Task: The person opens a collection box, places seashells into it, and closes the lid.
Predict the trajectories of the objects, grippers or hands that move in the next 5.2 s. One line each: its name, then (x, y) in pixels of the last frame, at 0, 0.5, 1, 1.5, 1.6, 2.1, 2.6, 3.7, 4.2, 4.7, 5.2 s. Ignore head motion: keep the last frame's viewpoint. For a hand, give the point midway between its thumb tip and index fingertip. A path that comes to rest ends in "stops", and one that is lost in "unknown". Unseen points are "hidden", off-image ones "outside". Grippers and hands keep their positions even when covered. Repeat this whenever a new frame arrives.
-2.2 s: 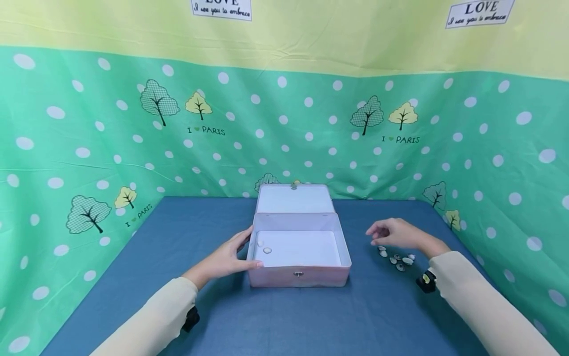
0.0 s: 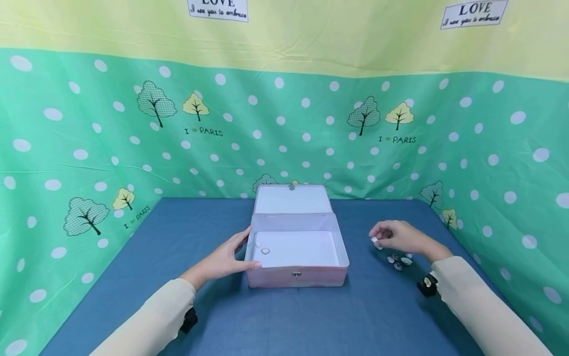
small white seashell: (374, 239) (359, 224) (334, 217) (310, 216) (307, 217) (292, 221) (282, 226) (270, 255) stops
right hand: (370, 242) (354, 228) (328, 220) (304, 219) (299, 219) (286, 224) (276, 230) (281, 223) (298, 218) (319, 215) (346, 223)

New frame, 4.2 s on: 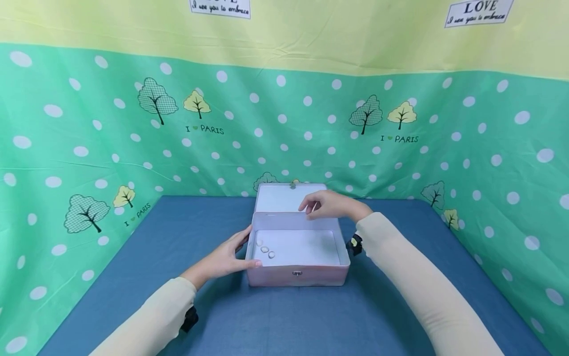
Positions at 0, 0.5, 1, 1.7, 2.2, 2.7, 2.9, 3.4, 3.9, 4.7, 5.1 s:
small white seashell: (380, 247) (380, 247) (380, 247) (380, 247) (380, 247) (382, 247) (381, 245) (375, 236) (364, 226) (339, 215) (325, 212)
right hand: (299, 217) (321, 214) (348, 223) (373, 246) (375, 251) (377, 252) (375, 250) (369, 239) (358, 230) (333, 219) (318, 215)

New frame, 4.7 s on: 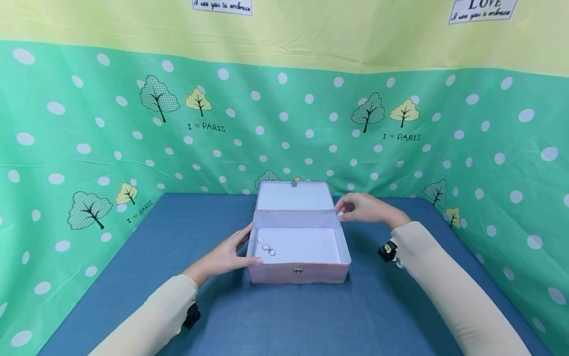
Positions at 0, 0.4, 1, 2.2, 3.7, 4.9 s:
small white seashell: (340, 214) (326, 210) (306, 213) (286, 229) (277, 241) (277, 241)
right hand: (334, 217) (319, 214) (299, 217) (280, 233) (310, 219) (370, 237)

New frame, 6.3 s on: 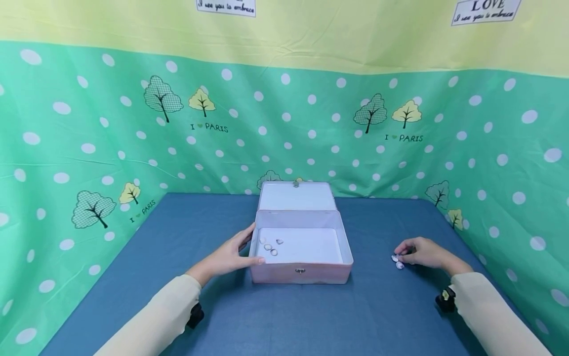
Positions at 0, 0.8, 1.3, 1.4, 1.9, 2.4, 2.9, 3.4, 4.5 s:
small white seashell: (399, 256) (394, 245) (370, 227) (364, 224) (331, 216) (310, 224) (292, 236) stops
right hand: (395, 260) (390, 247) (366, 228) (359, 225) (325, 218) (303, 224) (295, 227) (303, 221) (369, 239)

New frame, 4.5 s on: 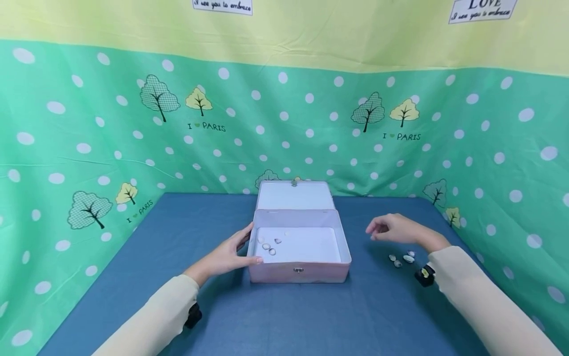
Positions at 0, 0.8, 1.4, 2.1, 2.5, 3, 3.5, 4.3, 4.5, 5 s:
small white seashell: (392, 257) (391, 257) (389, 255) (365, 227) (339, 222) (312, 224) (300, 229) (295, 232) stops
right hand: (367, 238) (387, 261) (386, 256) (361, 228) (333, 224) (307, 227) (294, 232) (309, 226) (319, 227) (353, 234)

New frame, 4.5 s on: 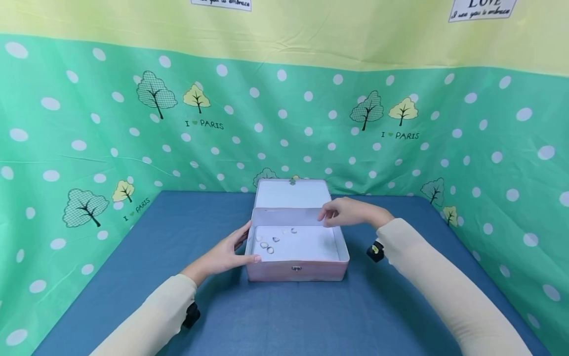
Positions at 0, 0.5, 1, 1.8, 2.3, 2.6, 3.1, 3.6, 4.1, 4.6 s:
small white seashell: (395, 262) (395, 262) (395, 262) (394, 260) (383, 241) (369, 231) (338, 221) (310, 223) (297, 228) (292, 258)
right hand: (318, 225) (351, 233) (381, 257) (389, 264) (377, 245) (363, 234) (333, 225) (304, 228) (291, 232) (295, 230)

